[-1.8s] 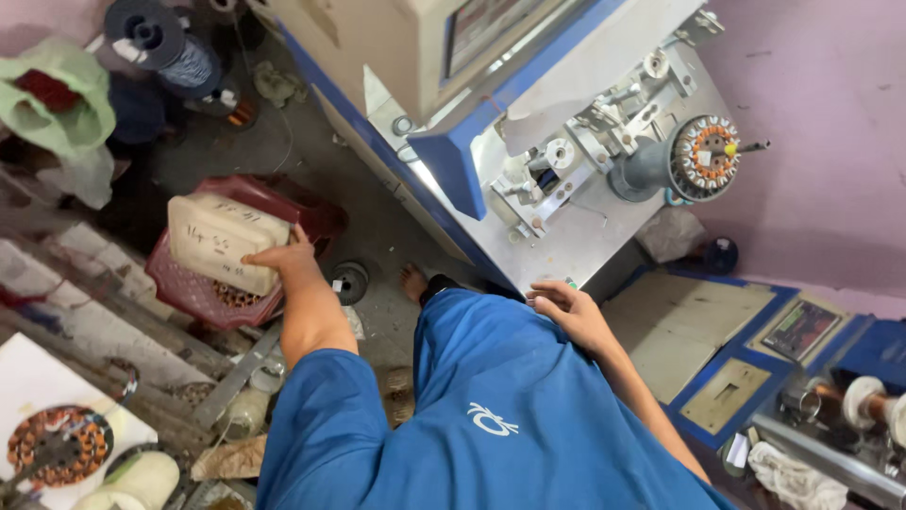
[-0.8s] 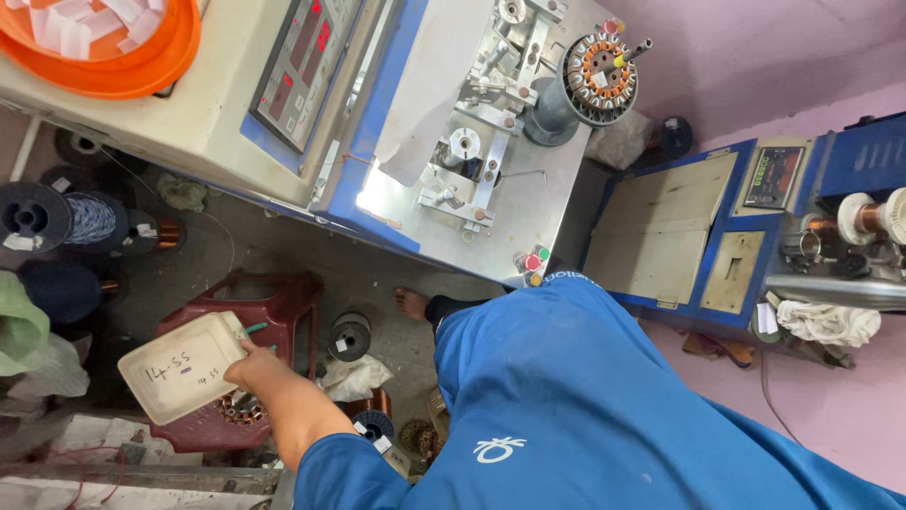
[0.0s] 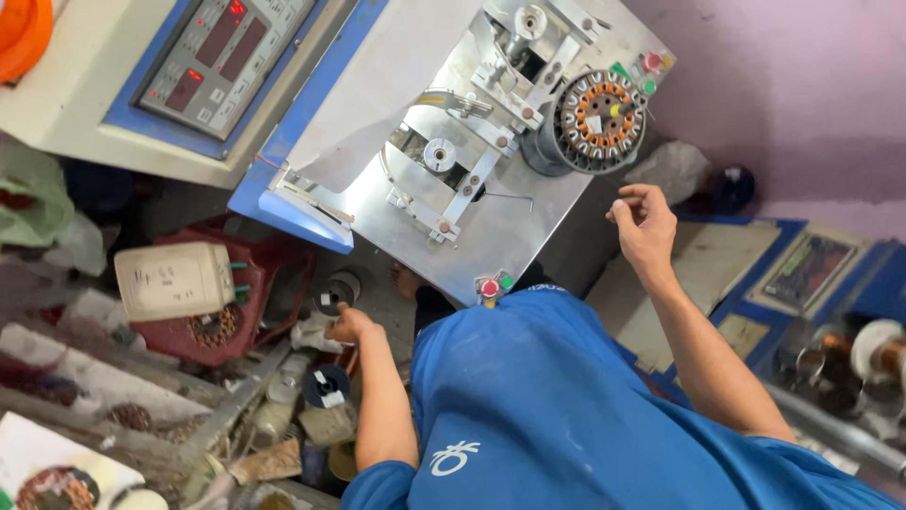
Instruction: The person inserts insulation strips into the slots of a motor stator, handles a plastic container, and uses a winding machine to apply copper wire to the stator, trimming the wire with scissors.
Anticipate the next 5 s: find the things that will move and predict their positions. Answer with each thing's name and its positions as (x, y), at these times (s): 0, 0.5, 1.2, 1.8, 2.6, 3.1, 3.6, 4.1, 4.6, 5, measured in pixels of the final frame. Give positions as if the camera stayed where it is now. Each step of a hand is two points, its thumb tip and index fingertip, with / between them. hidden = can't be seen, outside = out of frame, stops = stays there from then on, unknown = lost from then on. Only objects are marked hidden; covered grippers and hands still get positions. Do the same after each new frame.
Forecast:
left hand: (334, 300)/(325, 322) (459, 247)/(443, 247) (627, 99)/(627, 78) (645, 106)/(643, 96) (639, 110)/(632, 104) (611, 103)/(608, 95) (612, 99)/(617, 90) (629, 104)/(640, 92) (625, 115)/(598, 137) (620, 131)/(603, 139)
right hand: (620, 203)/(624, 195) (656, 90)/(659, 78) (645, 46)/(643, 38) (647, 106)/(648, 85) (637, 104)/(642, 94) (650, 103)/(657, 99) (643, 140)/(653, 141) (618, 160)/(626, 160) (654, 100)/(667, 76) (633, 92)/(644, 83)

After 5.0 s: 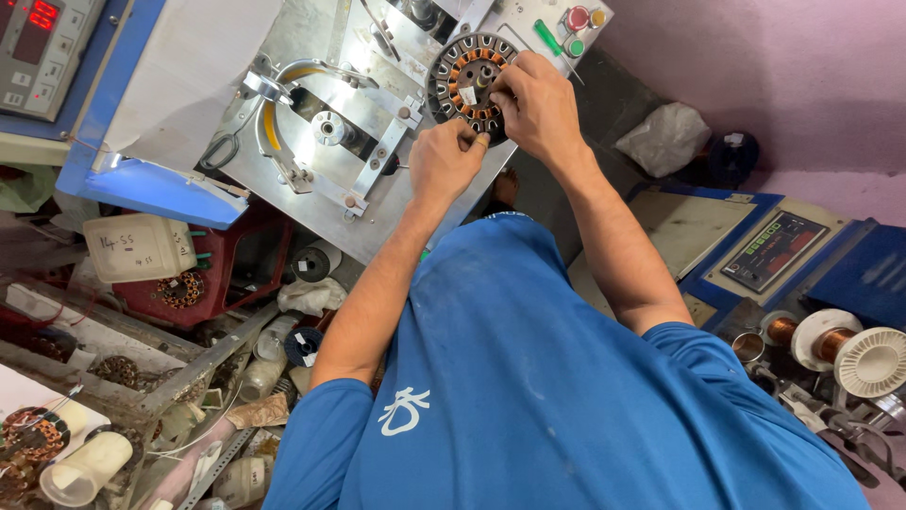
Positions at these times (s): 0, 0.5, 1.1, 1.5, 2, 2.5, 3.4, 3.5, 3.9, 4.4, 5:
left hand: (487, 137)/(474, 143) (456, 125)/(445, 136) (469, 95)/(462, 106) (495, 121)/(481, 139) (471, 122)/(472, 132) (482, 114)/(471, 127) (485, 90)/(484, 102) (514, 113)/(508, 113) (494, 125)/(478, 135) (473, 106)/(498, 118) (507, 108)/(499, 115)
right hand: (495, 96)/(502, 88) (508, 104)/(517, 101) (473, 149)/(487, 141) (484, 104)/(487, 91) (509, 105)/(517, 103) (495, 162)/(502, 149) (481, 153)/(486, 143) (475, 151)/(479, 140) (491, 109)/(502, 84) (498, 101)/(501, 94) (485, 158)/(494, 141)

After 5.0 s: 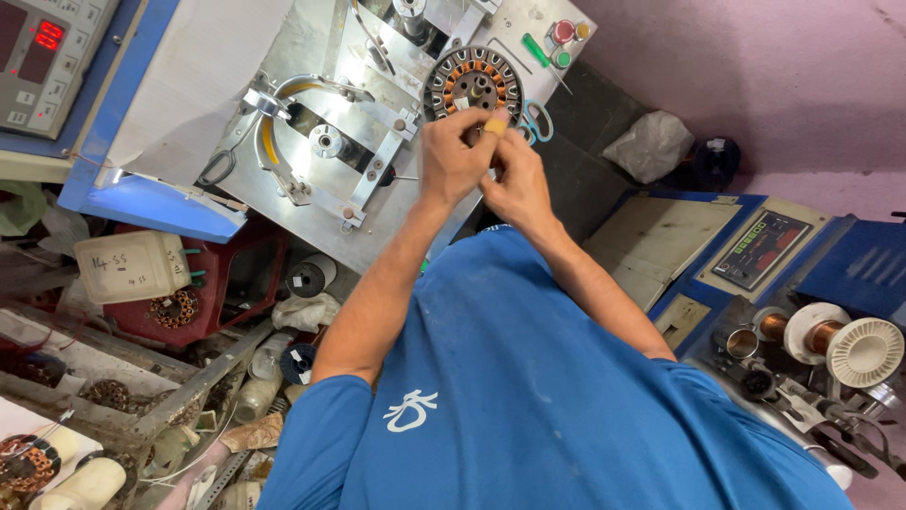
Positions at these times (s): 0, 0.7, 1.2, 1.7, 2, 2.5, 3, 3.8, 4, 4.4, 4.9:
left hand: (497, 119)/(489, 126) (457, 133)/(455, 142) (466, 120)/(462, 135) (474, 142)/(480, 151) (485, 110)/(488, 110) (478, 135)/(477, 154) (476, 120)/(471, 140) (453, 116)/(452, 128) (497, 102)/(492, 110) (450, 114)/(452, 139) (474, 121)/(477, 130)
right hand: (477, 167)/(485, 151) (500, 106)/(508, 103) (493, 148)/(506, 148) (492, 102)/(499, 102) (483, 158)/(491, 153) (488, 122)/(495, 99) (485, 107)/(488, 102) (511, 123)/(519, 123) (488, 158)/(495, 157) (510, 122)/(526, 124) (508, 120)/(516, 117)

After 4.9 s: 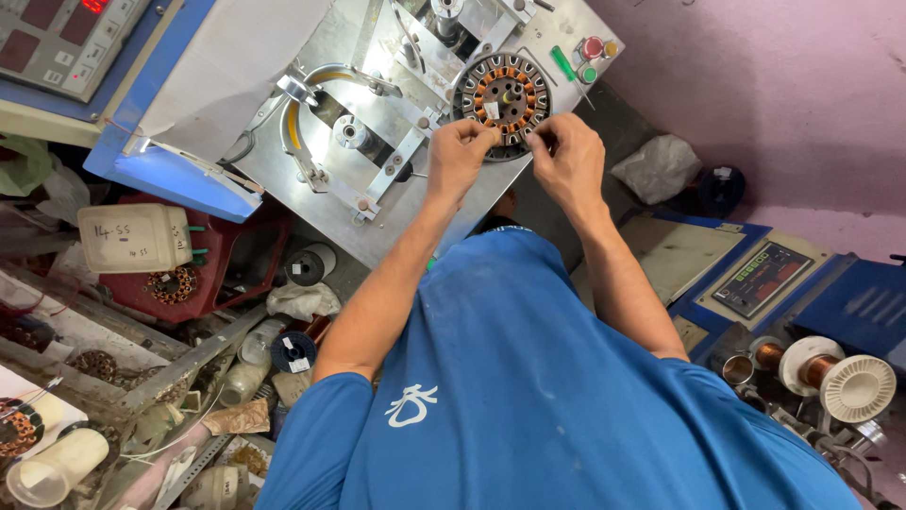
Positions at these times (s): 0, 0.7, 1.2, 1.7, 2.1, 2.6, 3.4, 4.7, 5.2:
blue-handled scissors: (556, 136) (556, 136) (556, 136) (539, 137) (548, 162) (570, 205) (526, 219) (523, 130) hidden
left hand: (495, 133)/(496, 142) (503, 128)/(503, 116) (507, 134)/(505, 127) (503, 131)/(500, 122) (507, 132)/(504, 122) (494, 140)/(505, 131) (474, 135)/(480, 129) outside unknown
right hand: (528, 135)/(536, 133) (520, 125)/(519, 122) (539, 120)/(541, 121) (535, 147)/(543, 132) (530, 178)/(538, 176) (558, 238)/(546, 235) (543, 229)/(508, 251) (522, 149)/(534, 141) (527, 155)/(541, 135)

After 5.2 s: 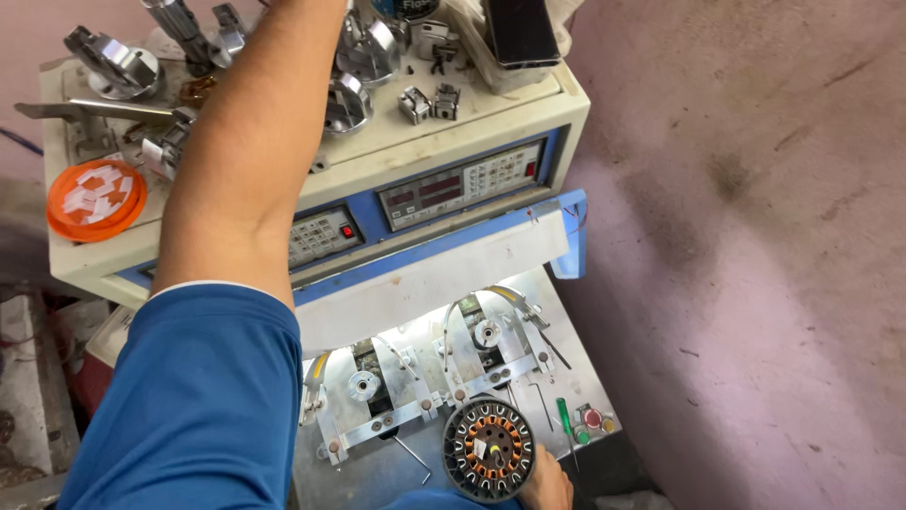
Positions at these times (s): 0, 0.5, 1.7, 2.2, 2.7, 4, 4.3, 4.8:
long metal hex key: (413, 456) (413, 456) hidden (377, 472) (333, 487) hidden hidden hidden
right hand: (508, 465)/(527, 450) (511, 454)/(523, 443) outside (405, 493)/(398, 489) (356, 483)/(350, 474) (330, 334)/(329, 319) stops

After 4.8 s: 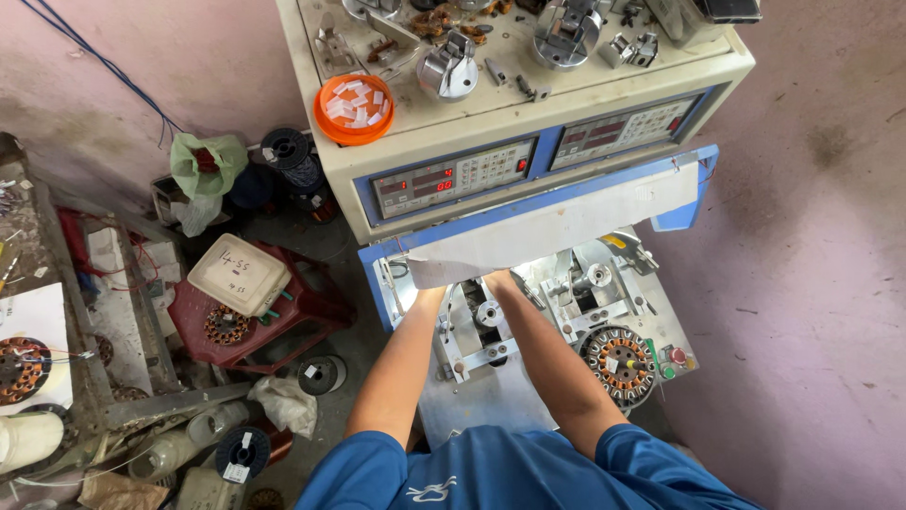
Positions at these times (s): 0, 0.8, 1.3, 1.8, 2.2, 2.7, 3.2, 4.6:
right hand: (462, 250)/(462, 239) (460, 242)/(460, 231) (465, 225)/(466, 215) (462, 224)/(463, 214) (464, 226)/(465, 215) (465, 227)/(466, 216) (466, 229)/(467, 217) (468, 244)/(470, 232)

